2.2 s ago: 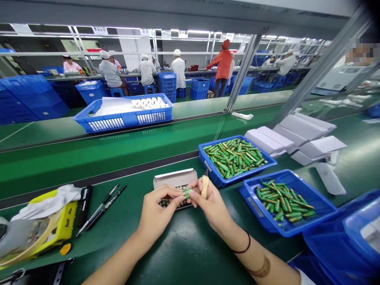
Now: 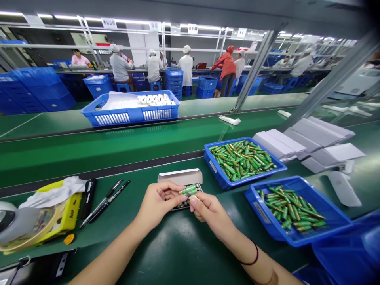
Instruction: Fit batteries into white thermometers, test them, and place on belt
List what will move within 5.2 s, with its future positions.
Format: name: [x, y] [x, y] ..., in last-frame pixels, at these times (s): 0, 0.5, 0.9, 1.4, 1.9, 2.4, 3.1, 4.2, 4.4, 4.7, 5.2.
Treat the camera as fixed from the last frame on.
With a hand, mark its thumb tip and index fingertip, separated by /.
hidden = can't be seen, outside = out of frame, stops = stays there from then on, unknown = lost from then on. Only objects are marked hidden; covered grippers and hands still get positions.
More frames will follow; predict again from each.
small knife with cream handle: [200, 196] [203, 194] [205, 193] [207, 195] [209, 196] [211, 197] [214, 195] stops
white thermometer: [230, 120] [230, 120] [230, 120] [230, 120] [230, 120] [230, 120] [230, 120] [192, 123] [188, 116] [147, 123] hidden
green batteries: [189, 190] [192, 202] [188, 204] [222, 182] hidden hidden hidden hidden hidden hidden hidden
pair of green batteries: hidden hidden hidden hidden hidden hidden hidden hidden [239, 162] [206, 152] [158, 162]
left hand: [189, 200]/[185, 191] [187, 205]/[190, 203] [186, 206]/[197, 206] [173, 194]/[177, 192] [178, 198]/[180, 203] [185, 210]/[191, 187] [186, 208]/[192, 186] [188, 127]/[185, 126] [181, 116]/[177, 113] [125, 116]/[139, 112] [119, 118]/[133, 112]
right hand: [191, 197]/[194, 211] [215, 179]/[214, 190] [190, 199]/[196, 200] [220, 183]/[232, 188] [237, 204]/[235, 205] [216, 202]/[212, 196] [235, 173]/[234, 164] [238, 164]/[233, 160] [237, 159]/[235, 162] [219, 150]/[212, 158] [165, 176]/[159, 183]

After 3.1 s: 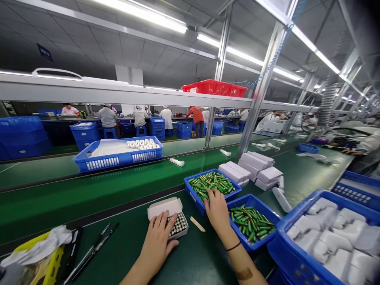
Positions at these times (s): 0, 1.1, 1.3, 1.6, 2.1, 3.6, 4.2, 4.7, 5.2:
white thermometer: [177, 162] [171, 164] [166, 162] [143, 182] [143, 185] [160, 177] [150, 180] [123, 184] [113, 184]
pair of green batteries: hidden hidden [207, 188] [181, 181] [152, 190] hidden hidden hidden hidden
left hand: [173, 239]/[177, 215] [171, 165]/[168, 164] [165, 158]/[161, 155] [130, 163]/[139, 160] [129, 165]/[138, 161] [161, 166]/[157, 157] [148, 162]/[153, 161] [131, 186]/[126, 178] [130, 184]/[123, 180]
right hand: [206, 197]/[205, 190] [206, 189]/[203, 187] [204, 186]/[205, 188] [187, 178]/[185, 184] [157, 197]/[153, 204] [170, 174]/[167, 176] [173, 173]/[168, 177] [202, 185]/[199, 182] [198, 186]/[198, 183]

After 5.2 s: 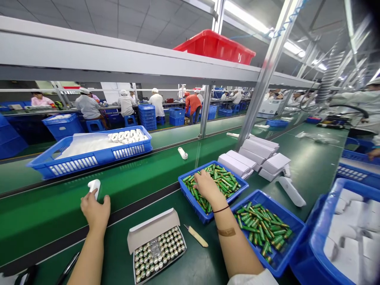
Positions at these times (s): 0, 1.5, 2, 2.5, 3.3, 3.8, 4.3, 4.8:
white thermometer: [94, 188] outside stops
white thermometer: [183, 153] [196, 153] [134, 195] [81, 230] [82, 223] [122, 188] [111, 186] [106, 188]
pair of green batteries: hidden [222, 157] [168, 207] [130, 238] [133, 221] hidden hidden hidden
left hand: [108, 192]/[99, 187] [171, 158]/[169, 157] [91, 176]/[102, 164] [84, 179]/[94, 170] [86, 184]/[96, 177] [128, 180]/[126, 159] [96, 177]/[116, 169] [111, 194]/[108, 189]
right hand: [197, 186]/[196, 183] [218, 149]/[211, 156] [159, 209]/[151, 218] [114, 250]/[133, 240] [123, 246]/[116, 220] [150, 191]/[144, 188] [145, 198]/[140, 198] [202, 182]/[202, 178]

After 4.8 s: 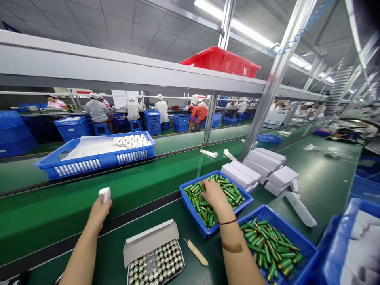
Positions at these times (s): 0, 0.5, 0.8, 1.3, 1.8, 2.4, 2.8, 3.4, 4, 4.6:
white thermometer: [105, 195] [105, 195] [80, 199] [35, 221] stops
white thermometer: [209, 153] [209, 153] [209, 153] [209, 153] [209, 153] [209, 153] [209, 153] [199, 156] hidden [46, 232]
pair of green batteries: hidden hidden hidden hidden hidden hidden hidden hidden [159, 201] [127, 230]
left hand: [110, 199]/[107, 194] [104, 199]/[96, 194] [104, 202]/[95, 195] [105, 203]/[102, 194] [112, 201]/[113, 195] [121, 200]/[126, 198] [173, 176]/[173, 172] [185, 168]/[183, 165] [112, 172]/[124, 168] [81, 186]/[98, 176]
right hand: [203, 192]/[202, 188] [197, 190]/[200, 186] [200, 186]/[198, 186] [194, 178]/[196, 181] [190, 183]/[189, 180] [188, 195]/[182, 192] [191, 198]/[183, 192] [193, 194]/[184, 196] [172, 205]/[164, 211] [124, 238]/[132, 234]

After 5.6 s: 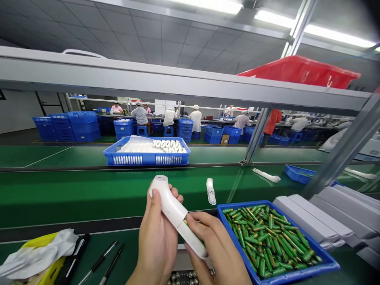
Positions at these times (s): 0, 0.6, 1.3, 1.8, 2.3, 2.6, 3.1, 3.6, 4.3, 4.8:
white thermometer: hidden hidden [167, 192] [99, 203] stops
white thermometer: [211, 191] [211, 191] [211, 191] [214, 197] [224, 195] [269, 212] [199, 212] [218, 224] [233, 220] hidden
pair of green batteries: hidden hidden hidden hidden [247, 214] [234, 224] [183, 229] [210, 233] hidden hidden
left hand: [156, 188]/[166, 182] [189, 205]/[192, 190] [156, 196]/[154, 190] [185, 196]/[180, 192] [182, 189]/[177, 183] [178, 186]/[186, 181] [165, 185]/[182, 191] [173, 188]/[193, 202] [186, 195]/[191, 185] [179, 215]/[191, 193]
right hand: [190, 242]/[184, 221] [205, 223]/[189, 221] [241, 234]/[232, 220] [244, 233]/[232, 224] [240, 209]/[248, 214] [230, 205]/[233, 212] [191, 254]/[184, 261] [215, 223]/[213, 224] [205, 231]/[199, 216] [206, 228]/[194, 223]

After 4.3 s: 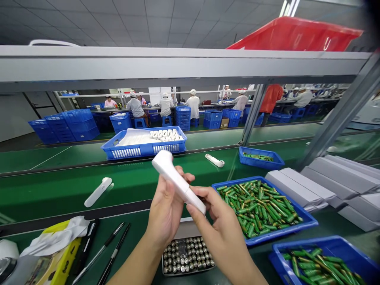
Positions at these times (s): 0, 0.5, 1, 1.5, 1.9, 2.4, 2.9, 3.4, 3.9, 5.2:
white thermometer: [214, 161] [214, 161] [214, 161] [214, 161] [227, 156] hidden [154, 201] [153, 201] [158, 200] [174, 180]
pair of green batteries: hidden hidden hidden hidden hidden [240, 181] [174, 214] [174, 211] [172, 213] hidden
left hand: [169, 175]/[177, 166] [158, 191]/[176, 173] [165, 173]/[165, 175] [166, 178]/[164, 171] [202, 172]/[201, 167] [182, 163]/[177, 157] [147, 167]/[159, 167] [149, 169]/[159, 170] [149, 167]/[161, 170] [160, 165]/[171, 159]
right hand: [190, 204]/[185, 192] [187, 200]/[181, 198] [231, 190]/[225, 187] [242, 201]/[238, 198] [247, 195]/[241, 194] [245, 171]/[241, 177] [180, 224]/[163, 207] [178, 218]/[173, 222] [171, 222]/[181, 220] [187, 200]/[183, 189]

